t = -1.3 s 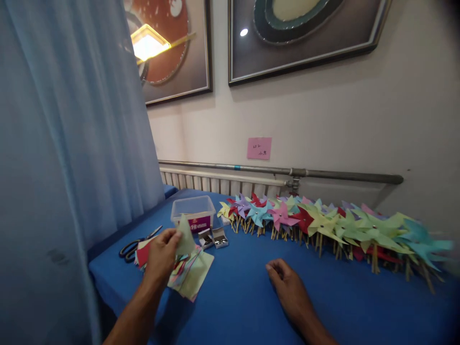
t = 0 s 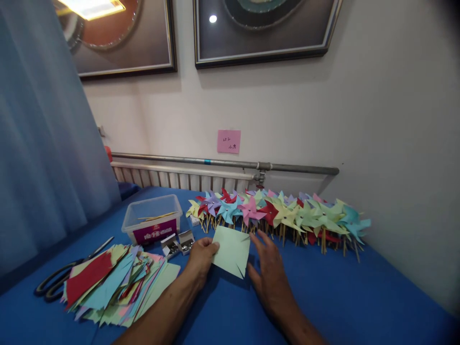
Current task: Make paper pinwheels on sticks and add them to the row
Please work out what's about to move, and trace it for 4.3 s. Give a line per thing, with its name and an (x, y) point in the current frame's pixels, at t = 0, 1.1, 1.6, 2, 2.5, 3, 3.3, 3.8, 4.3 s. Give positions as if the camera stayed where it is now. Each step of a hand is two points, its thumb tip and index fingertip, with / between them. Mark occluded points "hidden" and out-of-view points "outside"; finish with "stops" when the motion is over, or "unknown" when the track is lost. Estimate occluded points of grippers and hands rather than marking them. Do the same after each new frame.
light green paper square: (231, 251) (243, 263) (244, 267) (246, 268) (247, 272) (242, 272) (242, 273) (240, 270) (240, 269)
left hand: (225, 241)/(218, 246) (233, 249)/(225, 251) (230, 253)/(228, 255) (228, 261)/(237, 260) (230, 259)/(234, 260) (241, 258)/(234, 258) (240, 257)/(236, 257) (236, 255)/(232, 256) (235, 255)/(232, 256)
right hand: (253, 259)/(249, 234) (246, 256)/(239, 253) (245, 257)/(238, 255) (247, 254)/(241, 254) (246, 257)/(245, 253) (243, 259)/(240, 254) (244, 257)/(240, 253) (243, 258)/(236, 256) (241, 259)/(235, 259)

